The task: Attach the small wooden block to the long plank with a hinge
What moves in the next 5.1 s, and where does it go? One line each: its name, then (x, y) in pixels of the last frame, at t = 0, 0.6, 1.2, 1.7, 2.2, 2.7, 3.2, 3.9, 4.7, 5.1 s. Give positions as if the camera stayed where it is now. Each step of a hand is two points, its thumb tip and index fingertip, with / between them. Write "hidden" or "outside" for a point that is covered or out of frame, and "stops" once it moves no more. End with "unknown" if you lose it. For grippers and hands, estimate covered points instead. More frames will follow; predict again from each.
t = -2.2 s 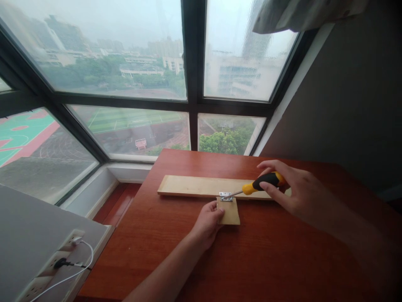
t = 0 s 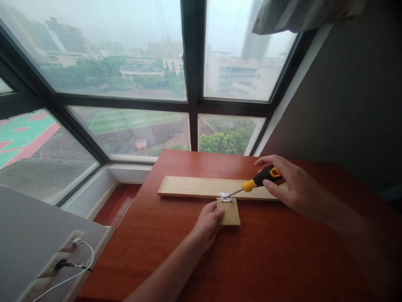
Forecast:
yellow and black screwdriver: (256, 182) (254, 182) (250, 180) stops
right hand: (264, 178)/(256, 167) (259, 177)/(255, 165) (253, 175)/(252, 163) (255, 177)/(248, 162) (254, 178)/(247, 161) (251, 175)/(247, 159) (246, 172)/(247, 159) (251, 177)/(243, 160) (252, 172)/(252, 161) (250, 173)/(252, 159)

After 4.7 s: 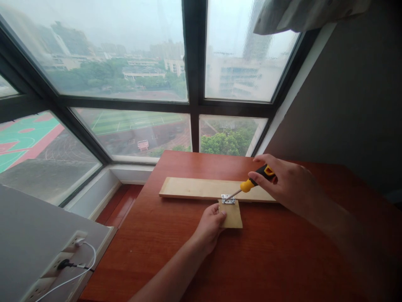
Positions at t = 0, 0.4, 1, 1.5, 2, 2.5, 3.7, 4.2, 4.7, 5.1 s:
right hand: (254, 174)/(255, 162) (253, 175)/(254, 160) (255, 178)/(250, 163) (259, 179)/(253, 164) (261, 179)/(255, 166) (258, 176)/(256, 166) stops

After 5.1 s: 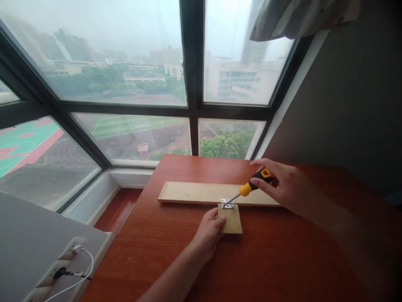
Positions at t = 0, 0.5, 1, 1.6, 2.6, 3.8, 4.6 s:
right hand: (254, 180)/(251, 168) (254, 180)/(254, 170) (259, 182)/(256, 172) (256, 182)/(256, 174) (258, 186)/(254, 176) (253, 186)/(251, 173) (261, 191)/(250, 174)

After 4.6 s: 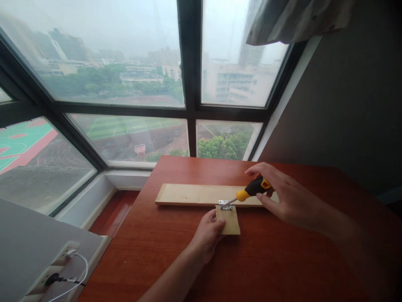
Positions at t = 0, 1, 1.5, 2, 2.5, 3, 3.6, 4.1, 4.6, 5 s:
yellow and black screwdriver: (247, 191) (248, 192) (249, 194) (250, 194) (249, 195) (252, 195) (256, 195) (267, 189) (266, 193) (264, 193)
right hand: (258, 192)/(247, 175) (256, 192)/(249, 180) (251, 185)/(254, 181) (255, 187)/(253, 178) (259, 194)/(252, 186) (257, 186)/(260, 188) (260, 185)/(262, 188) (276, 184)/(273, 180) (275, 187)/(271, 183) (269, 188)/(264, 187)

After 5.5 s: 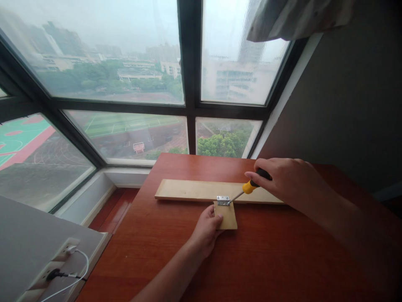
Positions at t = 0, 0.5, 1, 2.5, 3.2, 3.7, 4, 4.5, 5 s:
right hand: (250, 174)/(260, 176) (256, 174)/(263, 174) (258, 174)/(266, 176) (261, 174)/(260, 167) (260, 175)/(259, 168) (260, 174)/(256, 162) (264, 177)/(256, 165) (263, 179)/(255, 166) (259, 180)/(251, 164)

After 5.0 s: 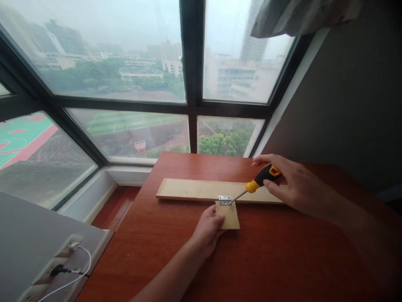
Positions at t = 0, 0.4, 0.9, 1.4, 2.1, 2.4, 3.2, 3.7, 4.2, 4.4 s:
right hand: (262, 180)/(254, 163) (263, 178)/(254, 165) (263, 183)/(252, 165) (260, 183)/(248, 164) (248, 179)/(248, 163) (256, 184)/(242, 166) (255, 173)/(253, 161) (258, 175)/(254, 163) stops

